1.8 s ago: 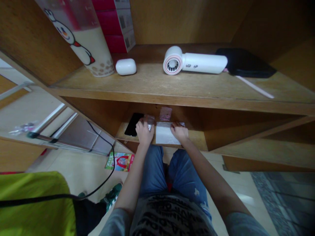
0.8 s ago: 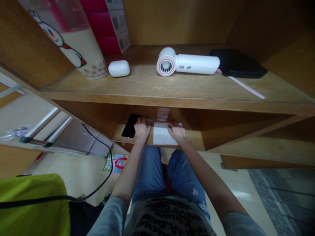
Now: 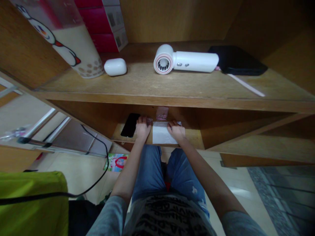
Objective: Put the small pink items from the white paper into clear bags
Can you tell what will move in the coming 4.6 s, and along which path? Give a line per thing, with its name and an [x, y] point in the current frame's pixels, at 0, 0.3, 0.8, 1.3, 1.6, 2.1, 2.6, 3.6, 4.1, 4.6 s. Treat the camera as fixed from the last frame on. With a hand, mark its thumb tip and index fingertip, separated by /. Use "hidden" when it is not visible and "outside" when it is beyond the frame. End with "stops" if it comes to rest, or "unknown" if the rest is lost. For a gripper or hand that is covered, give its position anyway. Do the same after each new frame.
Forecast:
small clear zip bag: [162, 113] [162, 113] [162, 113] [162, 113] [162, 113] [162, 113] [162, 114] [166, 119] [168, 118] [177, 116]
left hand: [150, 122]/[146, 117] [149, 121]/[146, 115] [151, 123]/[147, 116] [153, 121]/[151, 115] [151, 121]/[148, 114] [151, 118]/[146, 112] [160, 116]/[161, 116] [160, 117]/[159, 118] [154, 118]/[154, 117] [136, 125]/[130, 120]
right hand: [169, 125]/[170, 125] [169, 125]/[170, 125] [169, 125]/[170, 125] [169, 124]/[170, 125] [169, 124]/[170, 125] [171, 124]/[171, 124] [172, 123]/[172, 124] [182, 116]/[178, 118] [178, 118]/[176, 118] [181, 116]/[181, 117]

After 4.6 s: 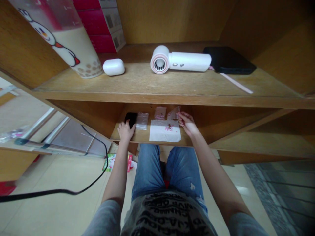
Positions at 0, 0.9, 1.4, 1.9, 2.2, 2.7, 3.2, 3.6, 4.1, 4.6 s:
small clear zip bag: [174, 115] [165, 122] [167, 126] [169, 130] [170, 129] [168, 129] [166, 128] [169, 126] [168, 127] [164, 126]
left hand: [134, 125]/[129, 120] [166, 120]/[166, 119] [168, 124]/[166, 124] [170, 130]/[169, 133] [164, 129]/[165, 132] [167, 129]/[167, 133] [166, 130]/[167, 132] [158, 126]/[159, 124] [162, 128]/[159, 124] [158, 126]/[158, 124]
right hand: [178, 114]/[178, 115] [166, 122]/[166, 122] [168, 124]/[167, 124] [170, 130]/[168, 131] [175, 128]/[174, 129] [171, 129]/[166, 128] [166, 128]/[164, 127] [177, 123]/[170, 124] [177, 125]/[172, 124] [177, 124]/[169, 123]

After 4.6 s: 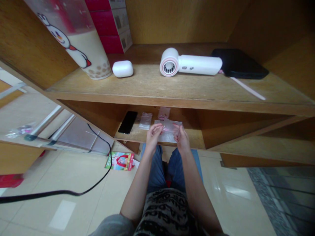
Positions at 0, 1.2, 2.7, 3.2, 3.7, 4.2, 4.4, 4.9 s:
small clear zip bag: [168, 127] [169, 131] [145, 121] [148, 119] hidden hidden hidden hidden
left hand: [163, 127]/[162, 125] [164, 128]/[164, 124] [151, 130]/[146, 124] [151, 119]/[147, 112] [152, 118]/[150, 112] [151, 117]/[148, 111] [151, 118]/[149, 112] [157, 118]/[151, 110]
right hand: [181, 126]/[173, 124] [177, 128]/[174, 132] [173, 125]/[173, 125] stops

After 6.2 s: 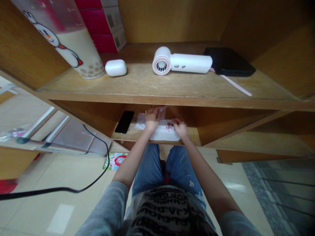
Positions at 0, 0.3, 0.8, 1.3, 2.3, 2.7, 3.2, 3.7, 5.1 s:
small clear zip bag: [160, 113] [166, 121] [171, 128] [166, 129] [168, 129] [165, 129] [165, 129] [168, 128] [168, 128]
left hand: [159, 112]/[161, 109] [156, 120]/[156, 118] [157, 125]/[156, 123] [166, 129]/[166, 130] [164, 131]/[164, 135] [166, 133]/[167, 134] [162, 131]/[160, 124] [162, 129]/[159, 126] [162, 131]/[164, 131]
right hand: [173, 119]/[172, 121] [175, 121]/[172, 124] [171, 129]/[171, 131] [167, 131]/[165, 133] [173, 129]/[171, 126] [166, 132]/[162, 130] [172, 127]/[166, 127] [177, 126]/[171, 125] [177, 124]/[171, 123]

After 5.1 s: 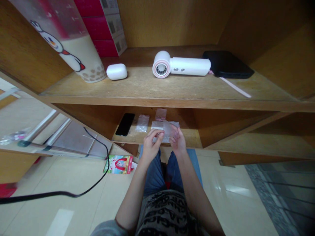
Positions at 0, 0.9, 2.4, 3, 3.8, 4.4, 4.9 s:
small clear zip bag: [169, 130] [171, 130] [153, 122] [142, 122] stops
left hand: [162, 134]/[165, 133] [167, 138]/[170, 134] [149, 126]/[149, 123] [147, 131]/[143, 123] [146, 124]/[145, 119] [148, 123]/[148, 119] [148, 124]/[148, 120]
right hand: [178, 126]/[171, 125] [176, 126]/[171, 130] [174, 124]/[172, 131] [170, 125]/[171, 126] stops

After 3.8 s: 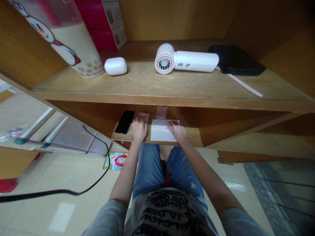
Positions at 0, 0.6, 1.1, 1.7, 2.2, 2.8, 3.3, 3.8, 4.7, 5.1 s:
small clear zip bag: [161, 113] [161, 113] [161, 113] [161, 113] [161, 113] [159, 113] [164, 115] [165, 119] [169, 124] [170, 124]
left hand: [145, 122]/[145, 117] [147, 121]/[148, 117] [148, 122]/[148, 117] [159, 119]/[159, 115] [163, 116]/[163, 116] [157, 108]/[158, 109] [155, 112]/[155, 112] [157, 115]/[157, 115] [169, 121]/[169, 122] [169, 123]/[170, 124]
right hand: [169, 125]/[170, 125] [169, 125]/[170, 125] [169, 125]/[170, 125] [170, 125]/[170, 124] [170, 124]/[170, 124] [175, 120]/[175, 122] [176, 116]/[174, 118] [174, 120]/[173, 121] [171, 123]/[170, 123] [172, 123]/[171, 124]

